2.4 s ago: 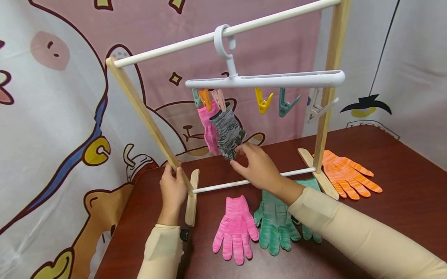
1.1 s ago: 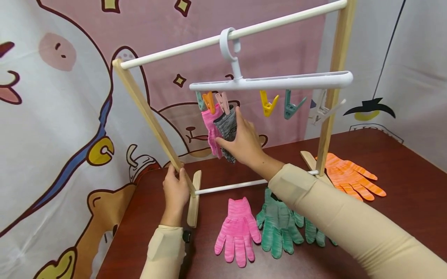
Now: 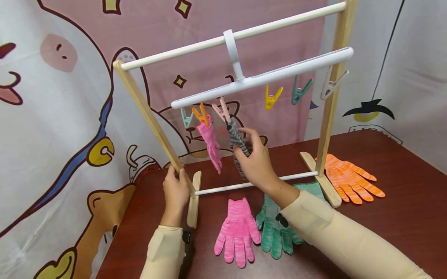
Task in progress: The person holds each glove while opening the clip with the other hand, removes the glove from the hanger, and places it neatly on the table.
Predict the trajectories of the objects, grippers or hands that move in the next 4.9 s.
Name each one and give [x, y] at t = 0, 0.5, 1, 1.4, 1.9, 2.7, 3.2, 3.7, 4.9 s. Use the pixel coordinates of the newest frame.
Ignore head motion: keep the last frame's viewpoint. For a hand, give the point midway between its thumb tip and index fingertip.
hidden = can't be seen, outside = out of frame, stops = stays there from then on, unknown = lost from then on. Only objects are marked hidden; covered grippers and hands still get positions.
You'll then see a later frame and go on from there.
grey striped glove: [238, 144] [239, 150] [242, 152] [242, 151] [242, 149] [242, 149] [240, 150] [242, 152] [241, 154]
pale pink clip: [223, 111] [223, 111] [223, 111] [223, 111] [234, 112] [236, 114] [236, 114] [233, 114] [230, 102]
left hand: [187, 167] [187, 167] [171, 154] [202, 123] [225, 108] [230, 115] [231, 115] [229, 113] [216, 132]
right hand: [242, 137] [246, 144] [248, 145] [250, 145] [250, 144] [248, 149] [247, 150] [249, 152] [249, 154]

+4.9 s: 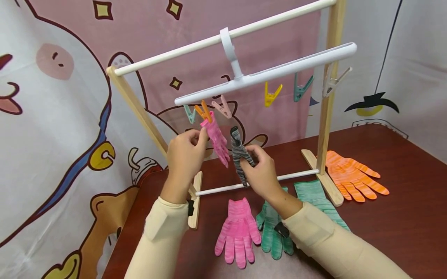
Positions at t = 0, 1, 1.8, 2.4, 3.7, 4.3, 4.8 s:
grey striped glove: [239, 155] [242, 155] [240, 164] [245, 166] [222, 187] [220, 195] [244, 195]
left hand: [211, 134] [171, 155] [185, 169] stops
right hand: [246, 155] [249, 149] [247, 150] [242, 152] [228, 170] [225, 177] [247, 175]

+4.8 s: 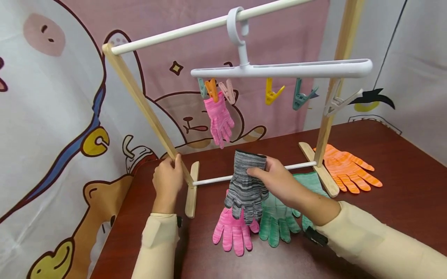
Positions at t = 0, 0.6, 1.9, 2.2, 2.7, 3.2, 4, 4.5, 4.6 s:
grey striped glove: [247, 186] [296, 184] [399, 162] [399, 157] [390, 158] [385, 156] [377, 154] [391, 160] [391, 160]
right hand: [250, 166] [298, 160] [391, 139] [394, 137] [387, 138] unknown

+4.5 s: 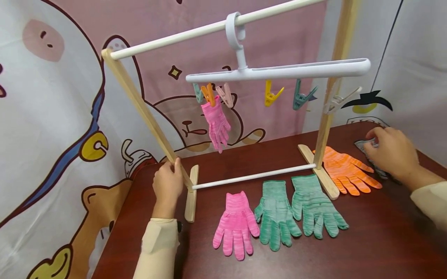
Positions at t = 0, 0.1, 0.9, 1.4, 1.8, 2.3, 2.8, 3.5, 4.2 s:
right hand: [374, 142] [365, 144] unknown

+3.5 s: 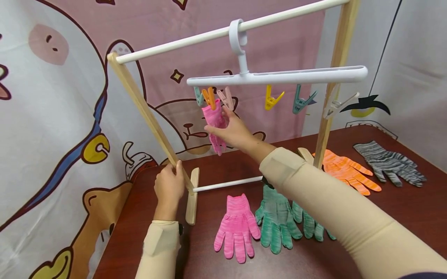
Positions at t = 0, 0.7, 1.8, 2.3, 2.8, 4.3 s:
pink glove: [215, 126] [220, 129] [227, 147] [233, 152] [236, 153] [239, 154]
white plastic clip hanger: [270, 78] [272, 73] [269, 69] [273, 67] [279, 64] [283, 63]
left hand: [184, 166] [184, 166] [183, 166] [184, 165] [184, 165] [223, 121]
right hand: [219, 115] [222, 121] [231, 141] [236, 144] [241, 144] [243, 146]

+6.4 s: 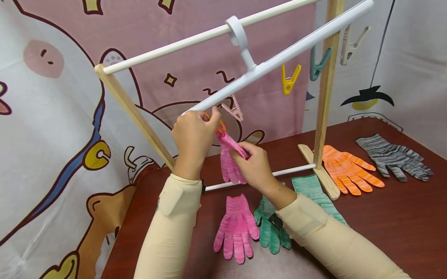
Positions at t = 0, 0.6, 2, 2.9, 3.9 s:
pink glove: [231, 157] [232, 157] [231, 157] [243, 160] [332, 184]
white plastic clip hanger: [272, 63] [277, 64] [258, 78] stops
orange clip: [220, 126] [219, 123] [202, 94] stops
left hand: [216, 120] [218, 118] [176, 159] [179, 165] [178, 164]
right hand: [235, 150] [236, 150] [236, 151] [248, 152] [332, 170]

